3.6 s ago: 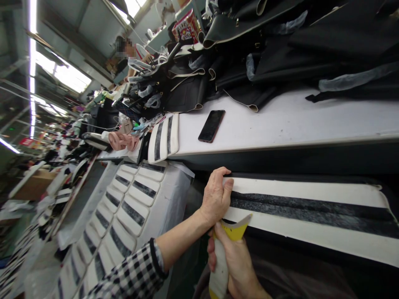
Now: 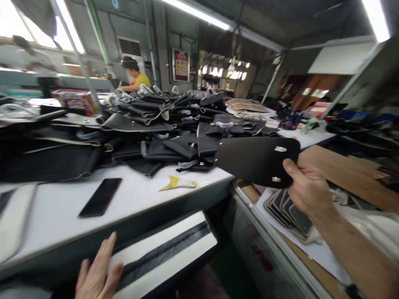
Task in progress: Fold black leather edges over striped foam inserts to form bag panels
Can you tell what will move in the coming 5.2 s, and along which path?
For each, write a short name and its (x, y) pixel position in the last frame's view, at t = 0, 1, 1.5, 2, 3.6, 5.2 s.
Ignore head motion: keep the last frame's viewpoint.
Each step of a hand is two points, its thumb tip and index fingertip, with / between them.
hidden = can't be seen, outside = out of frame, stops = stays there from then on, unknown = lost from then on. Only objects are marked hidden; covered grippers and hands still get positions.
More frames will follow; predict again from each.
black leather panel with metal studs: (257, 160) (172, 247) (167, 247) (167, 250) (164, 252) (159, 257)
left hand: (122, 258)/(114, 233) (107, 256)/(108, 251) (105, 258)/(108, 253) (106, 258)/(108, 253) (110, 259)/(109, 254) (99, 291)/outside
right hand: (284, 160)/(276, 155) (199, 211)/(202, 204) unknown

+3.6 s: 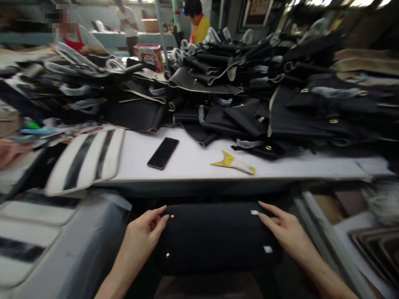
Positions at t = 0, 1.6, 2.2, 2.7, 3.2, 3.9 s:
black leather panel with metal studs: (217, 237) (212, 240) (212, 243) (222, 241) (216, 240) (221, 246)
left hand: (171, 217)/(169, 208) (162, 241)/(156, 252) (165, 254)/(159, 233) (159, 279)/(164, 261) (159, 280)/(165, 264) (158, 278)/(162, 274)
right hand: (262, 217)/(260, 205) (275, 255)/(277, 237) (282, 271)/(278, 251) (272, 277)/(275, 251) unknown

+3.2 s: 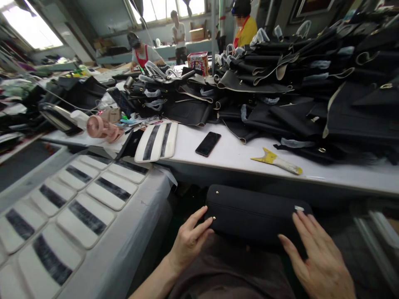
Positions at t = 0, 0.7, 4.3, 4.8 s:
black leather panel with metal studs: (257, 216) (262, 220) (157, 181) (146, 277)

